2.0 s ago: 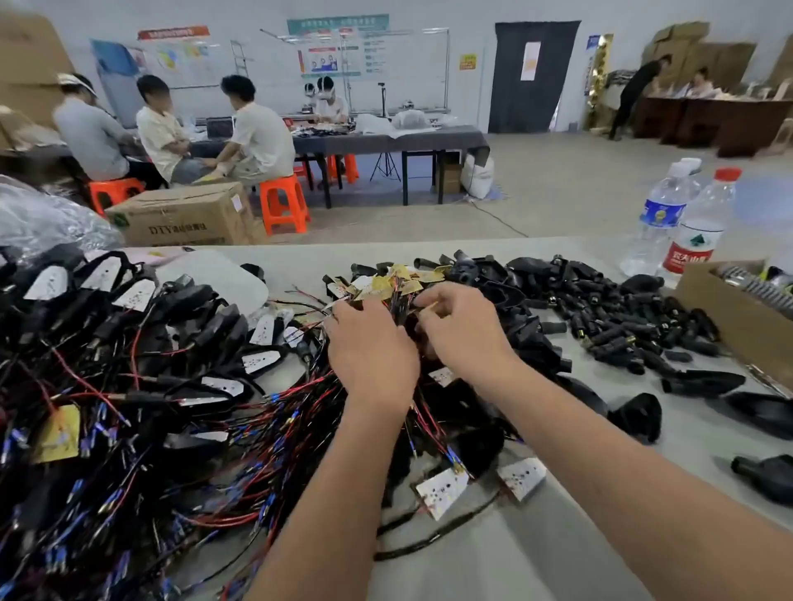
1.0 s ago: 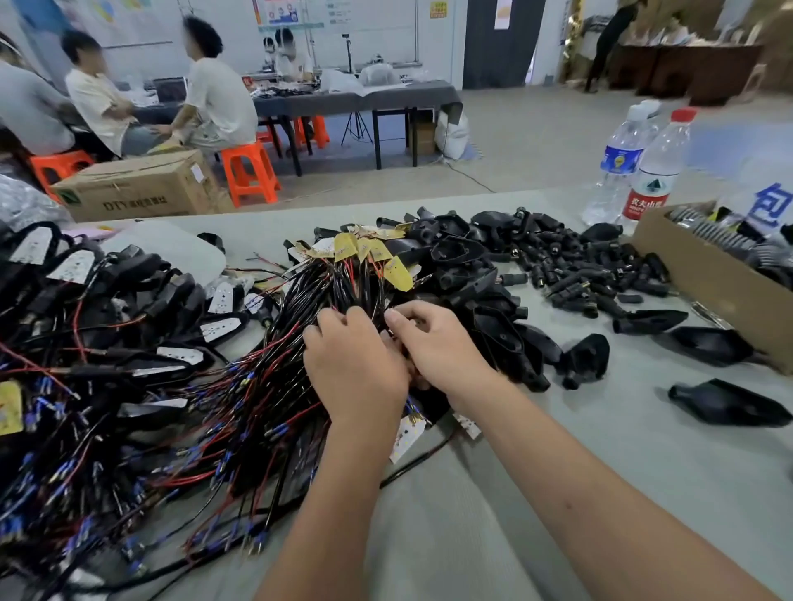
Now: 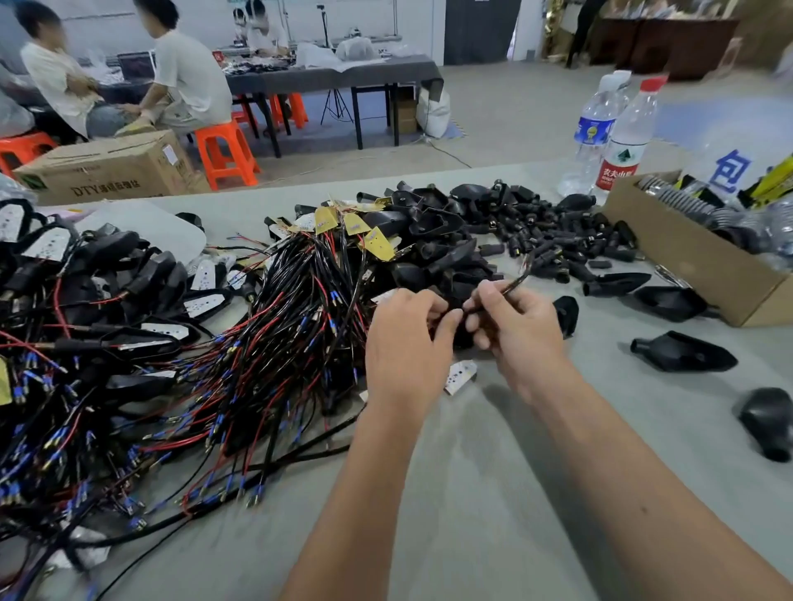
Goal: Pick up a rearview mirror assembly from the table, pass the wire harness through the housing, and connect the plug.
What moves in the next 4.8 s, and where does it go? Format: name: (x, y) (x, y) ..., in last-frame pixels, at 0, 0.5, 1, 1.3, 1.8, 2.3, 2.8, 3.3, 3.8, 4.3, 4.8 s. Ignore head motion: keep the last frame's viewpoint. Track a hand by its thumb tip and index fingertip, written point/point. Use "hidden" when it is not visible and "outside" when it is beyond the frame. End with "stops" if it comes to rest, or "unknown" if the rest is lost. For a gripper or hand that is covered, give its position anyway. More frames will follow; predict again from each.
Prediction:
black mirror housing shell: (451, 327) (422, 335) (461, 346) (440, 361) (440, 361) (440, 361) (441, 359) (442, 358) (412, 337) (428, 334) (441, 339)
wire harness with LED board: (328, 432) (328, 432) (328, 432) (328, 432) (344, 438) (371, 412) (487, 330) (534, 314) (559, 319) (562, 336) (565, 339)
wire harness with LED board: (511, 285) (527, 323) (512, 316) (497, 327) (511, 320) (472, 310) stops
left hand: (455, 310)/(447, 315) (439, 326)/(417, 315) (485, 360)/(462, 312) (379, 316)/(391, 323) (397, 419)/(391, 390) (416, 338)/(418, 329) (468, 322)/(469, 328) (421, 345)/(428, 335) (388, 317)/(390, 319) (396, 323)/(406, 311) (419, 331)/(436, 334)
right hand: (483, 284)/(473, 302) (497, 328)/(504, 314) (485, 319)/(479, 327) (456, 342)/(461, 346) (472, 334)/(472, 336) (492, 317)/(532, 315) (453, 346)/(449, 360) (484, 329)/(492, 318) (508, 310)/(502, 319) (508, 320)/(521, 317) (508, 317)/(517, 318)

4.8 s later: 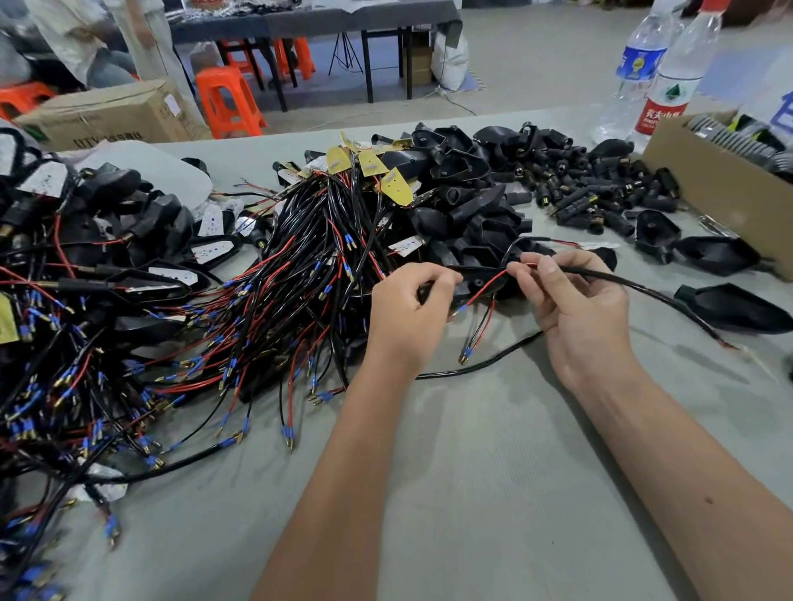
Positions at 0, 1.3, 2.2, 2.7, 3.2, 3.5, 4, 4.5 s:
black mirror housing shell: (468, 283) (478, 288) (490, 288) (499, 270) (509, 271) (487, 274) (484, 284) (484, 273)
wire harness with LED board: (613, 280) (627, 301) (620, 311) (604, 325) (610, 312) (560, 275) stops
left hand: (442, 278)/(460, 281) (482, 311)/(460, 282) (489, 316)/(471, 292) (460, 278)/(455, 273) (449, 282)/(431, 303) (385, 262)/(376, 282) (412, 286)/(421, 298) (407, 261)/(415, 272)
right hand: (541, 263)/(552, 264) (500, 277)/(507, 278) (486, 288)/(503, 298) (465, 302)/(519, 230) (496, 286)/(518, 248) (518, 273)/(520, 258) (520, 265)/(517, 261) (522, 260)/(498, 244)

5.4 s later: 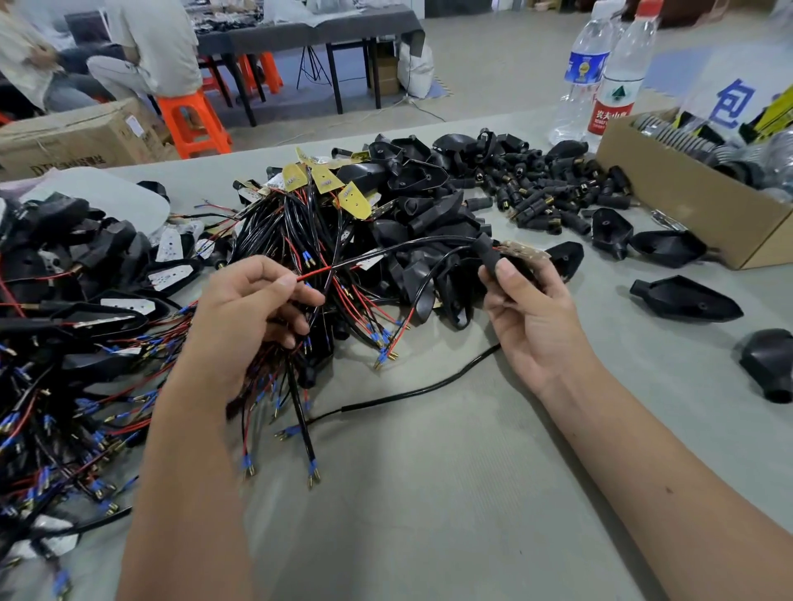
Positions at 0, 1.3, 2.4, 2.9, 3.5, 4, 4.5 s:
black mirror housing shell: (506, 263) (493, 282) (500, 302) (492, 320) (446, 320) (475, 327) (449, 320)
wire harness with LED board: (403, 247) (411, 303) (378, 322) (327, 337) (344, 320) (343, 330) (351, 327)
left hand: (287, 284)/(296, 298) (385, 308)/(385, 298) (306, 327)/(321, 319) (311, 290)/(312, 319) (274, 274)/(270, 291) (277, 281)/(277, 302) (290, 284)/(282, 307)
right hand: (497, 269)/(507, 254) (482, 276)/(480, 265) (479, 285)/(499, 277) (341, 336)/(345, 335) (402, 328)/(406, 319) (394, 335)/(398, 326) (409, 330)/(421, 315)

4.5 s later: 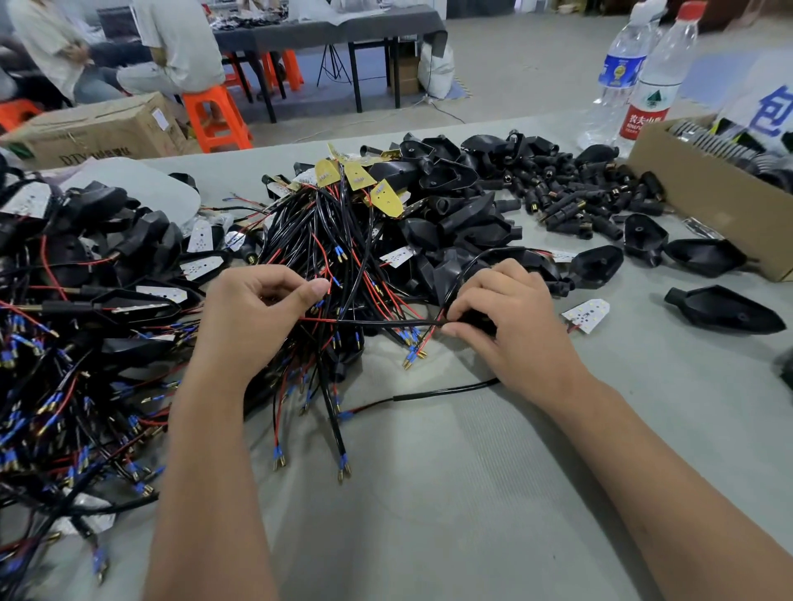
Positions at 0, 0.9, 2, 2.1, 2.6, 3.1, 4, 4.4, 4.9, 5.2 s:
black mirror housing shell: (483, 321) (513, 327) (510, 328) (506, 332) (500, 336) (520, 313) (497, 360) (567, 459) stops
wire harness with LED board: (384, 323) (393, 327) (399, 318) (396, 322) (396, 326) (394, 304) (397, 321) (427, 372) (420, 354) (414, 352)
black cylindrical plug stem: hidden hidden hidden hidden hidden hidden hidden hidden (570, 198) (517, 219)
left hand: (326, 278)/(317, 301) (324, 312)/(320, 319) (333, 306)/(335, 310) (330, 304)/(336, 308) (323, 299)/(328, 298) (322, 283)/(326, 277) (349, 202)/(350, 201) (473, 245)/(486, 239) (422, 238)/(418, 229) (434, 253)/(434, 244)
right hand: (441, 329)/(453, 315) (490, 317)/(505, 325) (499, 315)/(513, 328) (495, 319)/(511, 331) (480, 320)/(493, 327) (493, 301)/(507, 313) (461, 338)/(515, 351) (533, 231)/(552, 261) (574, 202)/(582, 189) (516, 229)/(523, 218)

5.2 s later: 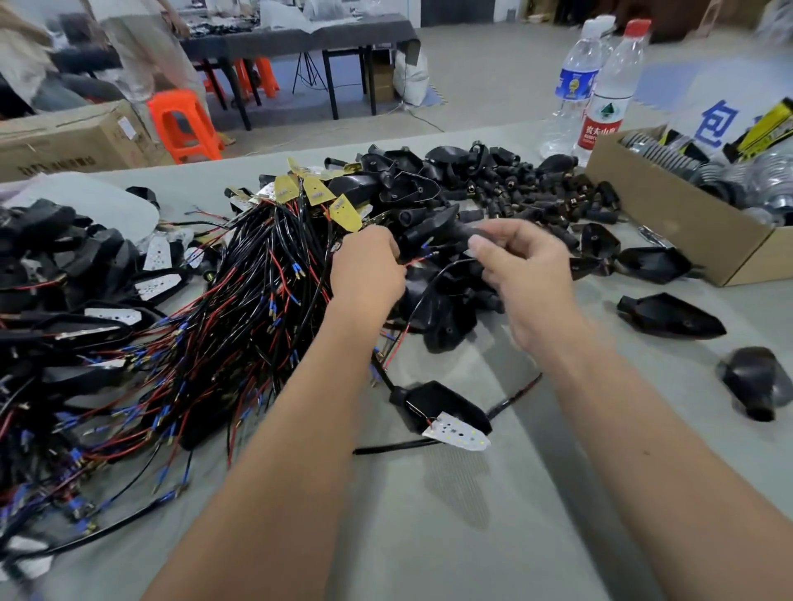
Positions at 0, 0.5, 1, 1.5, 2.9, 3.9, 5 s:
wire harness with LED board: (378, 367) (382, 409) (386, 415) (388, 414) (394, 415) (415, 414) (446, 389)
black cylindrical plug stem: (471, 233) (474, 274) (476, 282) (477, 283) (473, 281) (448, 301) (485, 272)
left hand: (394, 266)/(395, 257) (415, 290)/(424, 302) (417, 308)/(424, 315) (414, 308)/(423, 316) (408, 299)/(418, 306) (407, 278)/(415, 282) (438, 298)/(433, 296)
right hand: (469, 243)/(476, 232) (485, 272)/(478, 268) (481, 272)/(475, 268) (485, 274)/(478, 267) (478, 269)/(474, 276) (435, 302)/(438, 292) (479, 274)/(480, 270)

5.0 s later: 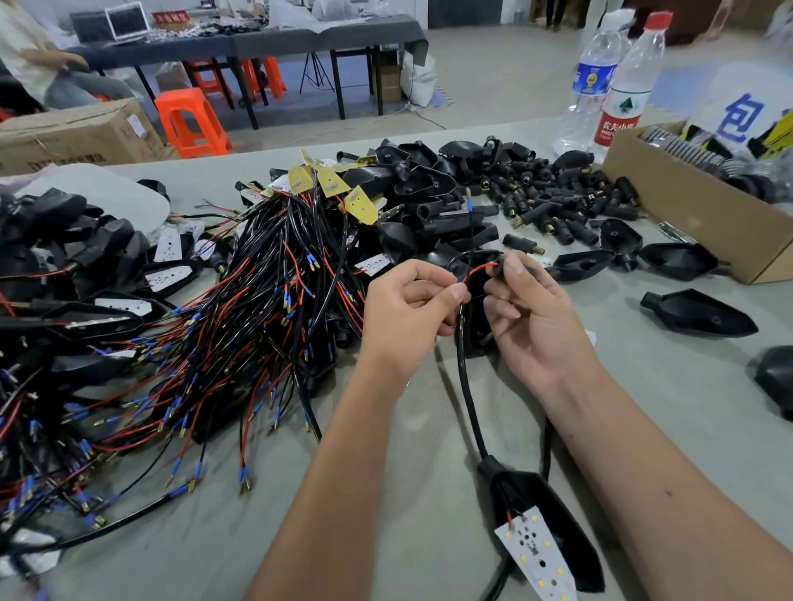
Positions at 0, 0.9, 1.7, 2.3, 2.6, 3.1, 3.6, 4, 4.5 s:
wire harness with LED board: (466, 384) (444, 392) (486, 385) (472, 386) (474, 386) (475, 388) (486, 388) (474, 382) (478, 394)
black cylindrical plug stem: (508, 264) (492, 264) (506, 262) (501, 263) (500, 264) (496, 265) (492, 266) (507, 261) (502, 261)
left hand: (458, 291)/(453, 288) (445, 271)/(443, 250) (447, 296)/(457, 300) (452, 284)/(449, 298) (458, 280)/(454, 295) (463, 279)/(466, 286) (463, 287)/(457, 281) (451, 291)/(455, 284) (459, 305)/(471, 301)
right hand: (501, 265)/(503, 261) (469, 271)/(467, 262) (496, 259)/(483, 259) (496, 258)/(479, 256) (493, 259)/(478, 258) (488, 263)/(476, 258) (481, 266)/(469, 261) (498, 258)/(483, 252) (493, 258)/(477, 256)

